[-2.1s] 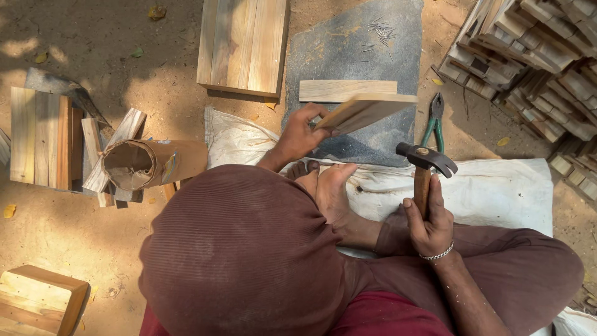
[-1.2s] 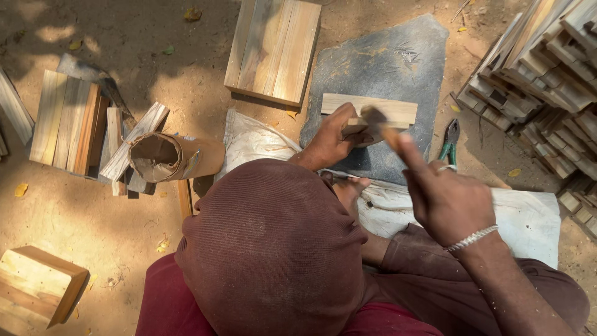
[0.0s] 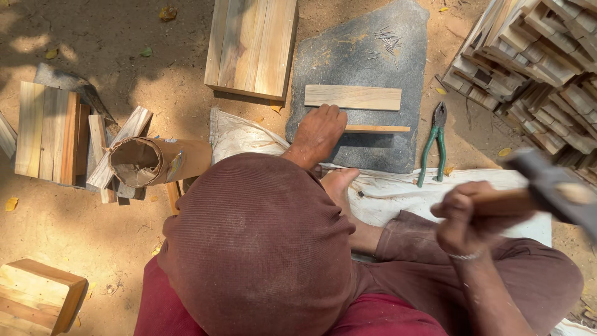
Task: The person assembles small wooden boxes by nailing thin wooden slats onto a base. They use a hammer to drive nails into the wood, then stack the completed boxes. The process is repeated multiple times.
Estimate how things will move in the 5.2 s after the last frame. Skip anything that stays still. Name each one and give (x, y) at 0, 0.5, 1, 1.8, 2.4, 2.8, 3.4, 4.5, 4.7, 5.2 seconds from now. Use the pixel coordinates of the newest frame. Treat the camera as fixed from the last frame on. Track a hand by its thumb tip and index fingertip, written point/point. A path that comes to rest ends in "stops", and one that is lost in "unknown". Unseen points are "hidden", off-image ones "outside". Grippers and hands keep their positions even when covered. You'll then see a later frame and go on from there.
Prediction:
claw hammer with wooden handle: (513, 201) (396, 143) (397, 138) (399, 143) (399, 142) (413, 148) (411, 141) (390, 139) (395, 140) (393, 132)
left hand: (331, 134)/(336, 124) (351, 127)/(343, 115) (373, 59)/(370, 53) (362, 118)/(361, 117) (363, 119)/(361, 118) (365, 121)/(361, 120) (362, 121)/(361, 119) (361, 121)/(359, 118) (349, 139)/(345, 123) (336, 135)/(342, 118)
right hand: (441, 187)/(483, 166) (390, 170)/(409, 139) (389, 178)/(409, 145) (391, 172)/(412, 140) (391, 171)/(412, 140) (400, 173)/(421, 140) (402, 174)/(422, 138) (392, 176)/(403, 137) (393, 172)/(409, 134) (395, 173)/(412, 141)

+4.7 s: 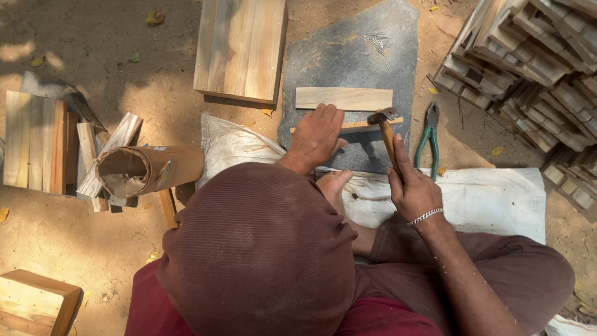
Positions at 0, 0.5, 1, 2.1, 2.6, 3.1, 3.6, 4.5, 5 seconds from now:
claw hammer with wooden handle: (389, 140) (386, 133) (380, 149) (371, 134) (413, 137) (408, 123) (408, 122) (395, 85) (418, 95)
panel of joined wooden slats: (348, 126) (348, 122) (348, 124) (347, 144) (346, 143) (353, 146) (352, 146) (348, 146) (347, 144)
single pale wooden slat: (344, 98) (344, 98) (344, 98) (344, 98) (349, 104) (356, 111) (355, 110) (350, 110) (350, 111)
left hand: (344, 141)/(339, 124) (330, 136)/(336, 120) (331, 141)/(335, 122) (337, 149)/(337, 131) (345, 132)/(349, 103) (323, 131)/(310, 105) (322, 130)/(309, 107) (335, 165)/(342, 123) (337, 153)/(327, 107)
right hand: (389, 172)/(403, 135) (390, 174)/(406, 142) (377, 168)/(402, 140) (368, 159)/(381, 127) (390, 158)/(401, 153) (389, 144)/(406, 132) (390, 144)/(406, 131) (413, 78)/(415, 70) (402, 113)/(406, 100)

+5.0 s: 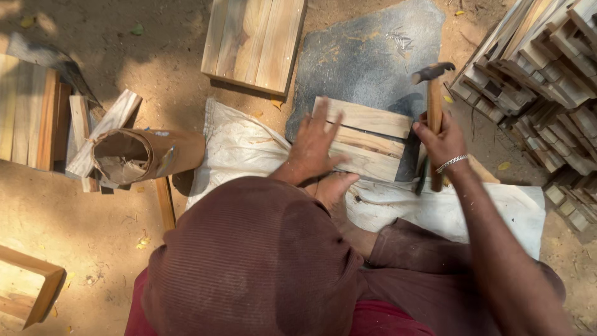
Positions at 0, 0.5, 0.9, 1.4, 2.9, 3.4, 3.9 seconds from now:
claw hammer with wooden handle: (435, 107) (463, 157) (590, 215) (578, 233) (385, 176) (528, 235) (449, 190)
panel of joined wooden slats: (357, 151) (377, 144) (378, 142) (376, 145) (357, 122) (378, 142) (379, 128)
single pale wooden slat: (363, 118) (386, 135) (388, 135) (385, 138) (354, 97) (381, 140) (382, 113)
left hand: (347, 160)/(340, 113) (331, 128)/(337, 122) (330, 137)/(341, 125) (330, 145)/(342, 129) (340, 138)/(343, 82) (343, 143)/(352, 132) (368, 132)/(366, 116)
right hand: (417, 125)/(422, 111) (435, 157)/(440, 155) (513, 200)/(514, 186) (482, 187)/(483, 180) (381, 198)/(395, 190) (458, 218)/(467, 201) (432, 213)/(433, 210)

